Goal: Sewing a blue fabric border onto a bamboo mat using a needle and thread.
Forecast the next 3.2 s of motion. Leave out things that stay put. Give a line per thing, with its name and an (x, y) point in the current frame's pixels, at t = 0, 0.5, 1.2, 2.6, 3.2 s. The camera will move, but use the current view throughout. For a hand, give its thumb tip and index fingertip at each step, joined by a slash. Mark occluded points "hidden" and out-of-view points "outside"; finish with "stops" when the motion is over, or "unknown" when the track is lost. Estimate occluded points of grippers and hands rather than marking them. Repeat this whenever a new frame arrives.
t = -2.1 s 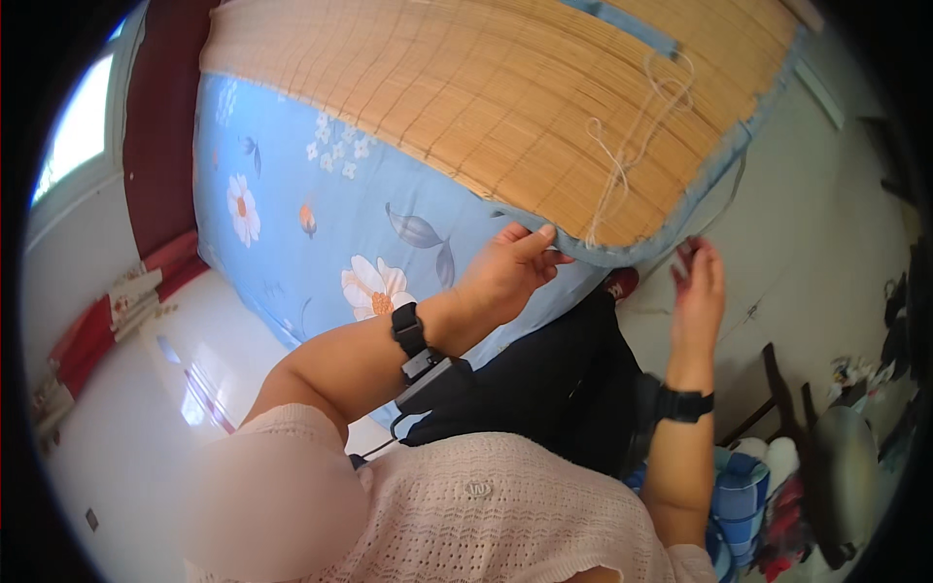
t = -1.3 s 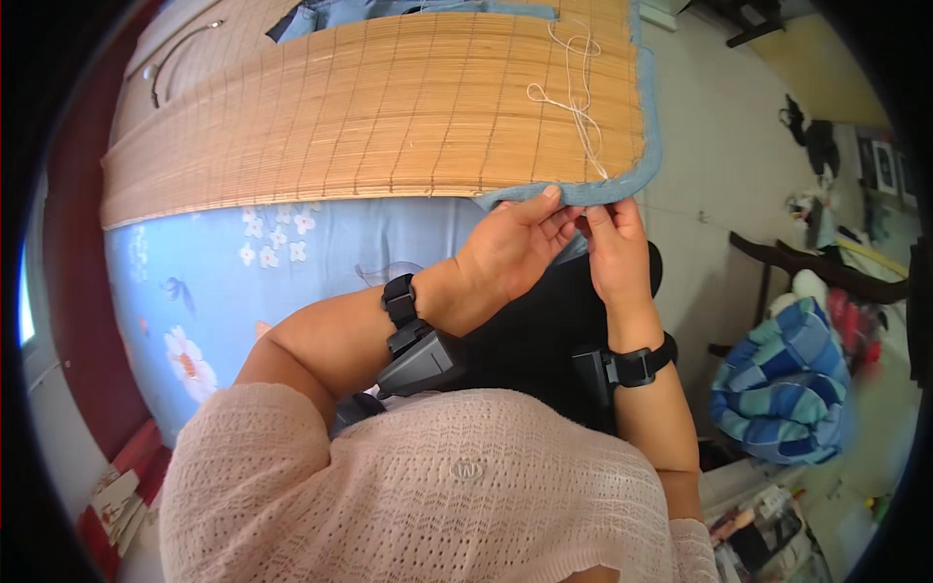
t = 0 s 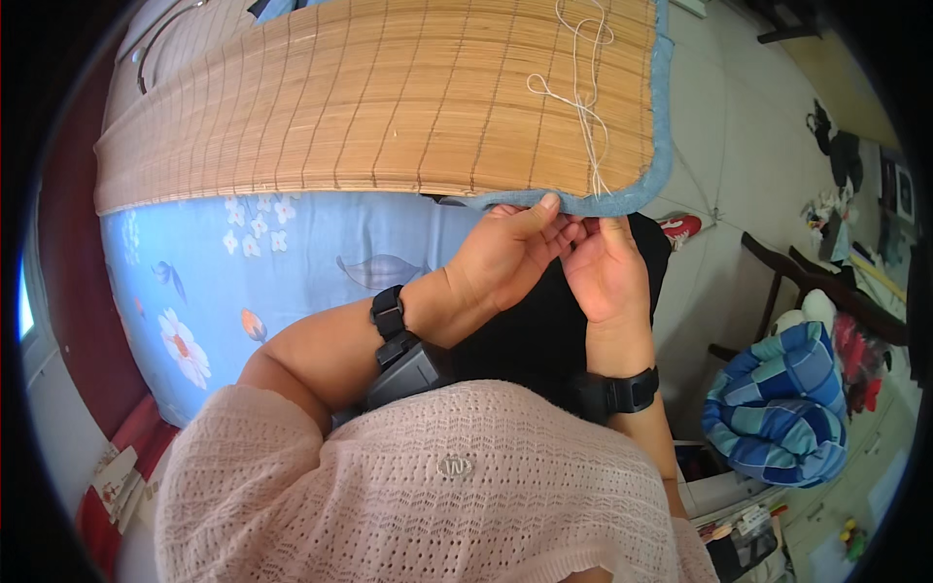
needle with white thread: (586, 117) (601, 214) (598, 179) (613, 238) (591, 227)
right hand: (610, 204)/(597, 181) (685, 208)/(679, 198) (642, 249)/(645, 223) (617, 257)/(610, 244) (599, 235)/(592, 220)

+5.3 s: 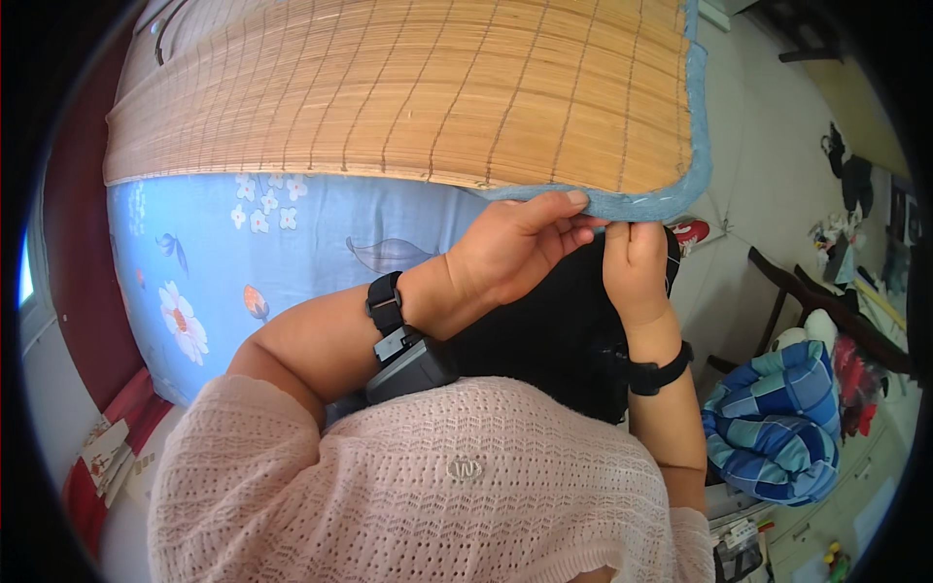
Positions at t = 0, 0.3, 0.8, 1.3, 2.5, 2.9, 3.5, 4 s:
bamboo mat with blue fabric border: (445, 93) (435, 92) (430, 86) (422, 91) (428, 97) (424, 98) (425, 88) (424, 88)
needle with white thread: (609, 222) (651, 241) (601, 224) (722, 244) (609, 197) (601, 172) (635, 184) (634, 182)
left hand: (575, 195)/(595, 199) (573, 197)/(589, 200) (575, 196)/(587, 203) (568, 201)/(576, 205) (567, 200)/(578, 206) (563, 199)/(573, 212) (570, 187)/(575, 195) (571, 190)/(579, 199)
right hand: (619, 213)/(621, 189) (709, 239)/(710, 224) (604, 200)/(599, 197) unknown

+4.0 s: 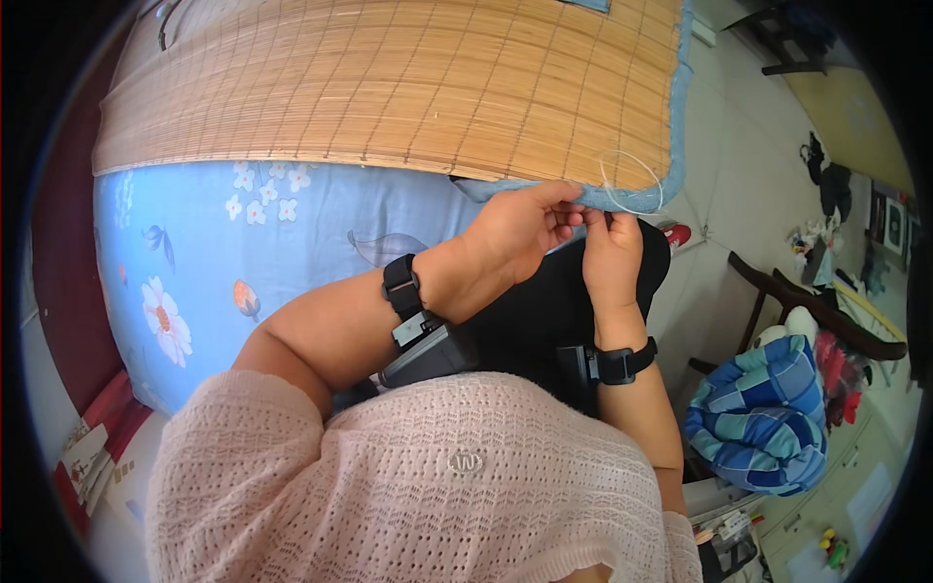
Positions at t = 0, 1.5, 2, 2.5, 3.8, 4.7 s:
bamboo mat with blue fabric border: (437, 85) (441, 92) (446, 91) (443, 91) (417, 84) (449, 87)
needle with white thread: (627, 182) (615, 191) (621, 186) (580, 167) (751, 303) (590, 175)
right hand: (589, 207)/(586, 198) (587, 216)/(591, 200) (590, 212)/(589, 199) (670, 239)/(667, 233) unknown

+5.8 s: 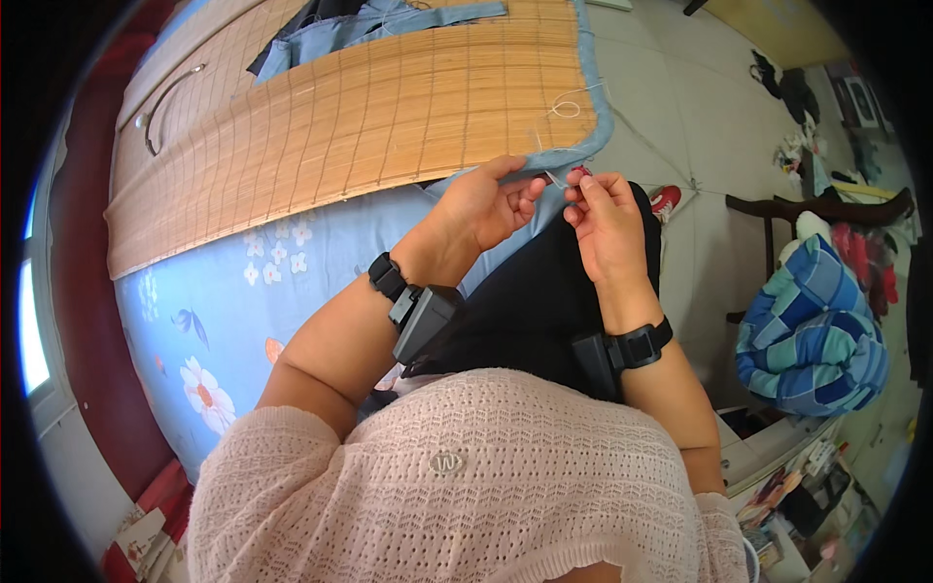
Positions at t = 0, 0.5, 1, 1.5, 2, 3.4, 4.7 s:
bamboo mat with blue fabric border: (397, 117) (395, 115) (392, 112) (404, 110) (403, 102) (410, 112) (405, 136)
needle with white thread: (555, 178) (552, 178) (665, 247) (531, 149) (512, 146) (568, 160) (640, 240)
left hand: (516, 160)/(532, 168) (520, 160)/(528, 165) (515, 146)/(520, 147) (512, 147)/(519, 148) (511, 152)/(519, 155) (517, 161)/(525, 164) (524, 199)/(535, 199)
right hand: (588, 180)/(590, 182) (593, 164)/(589, 163) (800, 391)/(803, 390) (617, 187)/(601, 178) (559, 145)/(551, 137) (579, 174)/(558, 173) (691, 247)/(687, 252)

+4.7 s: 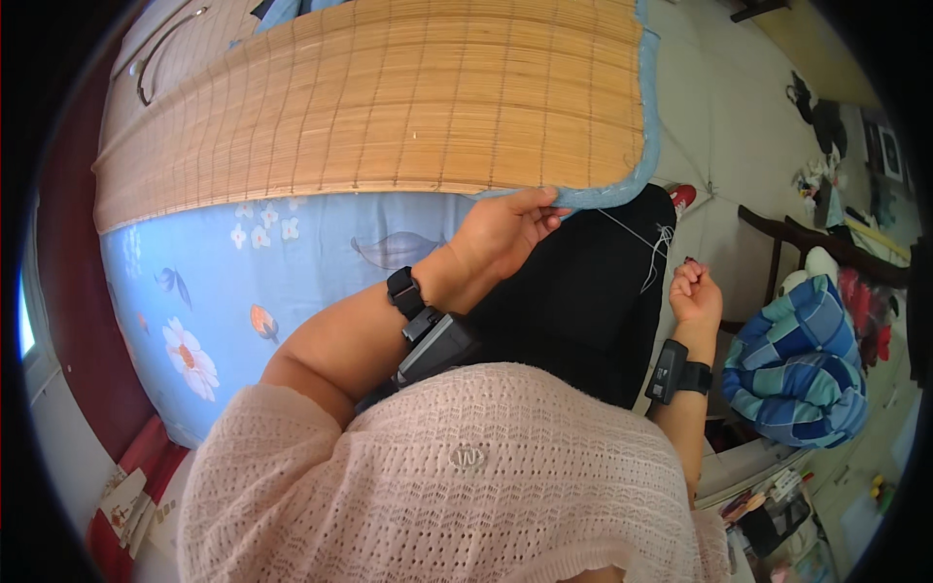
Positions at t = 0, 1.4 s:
bamboo mat with blue fabric border: (423, 102) (382, 90)
left hand: (547, 190)/(558, 191) (522, 187)/(540, 170)
right hand: (703, 262)/(699, 266) (577, 196)/(578, 172)

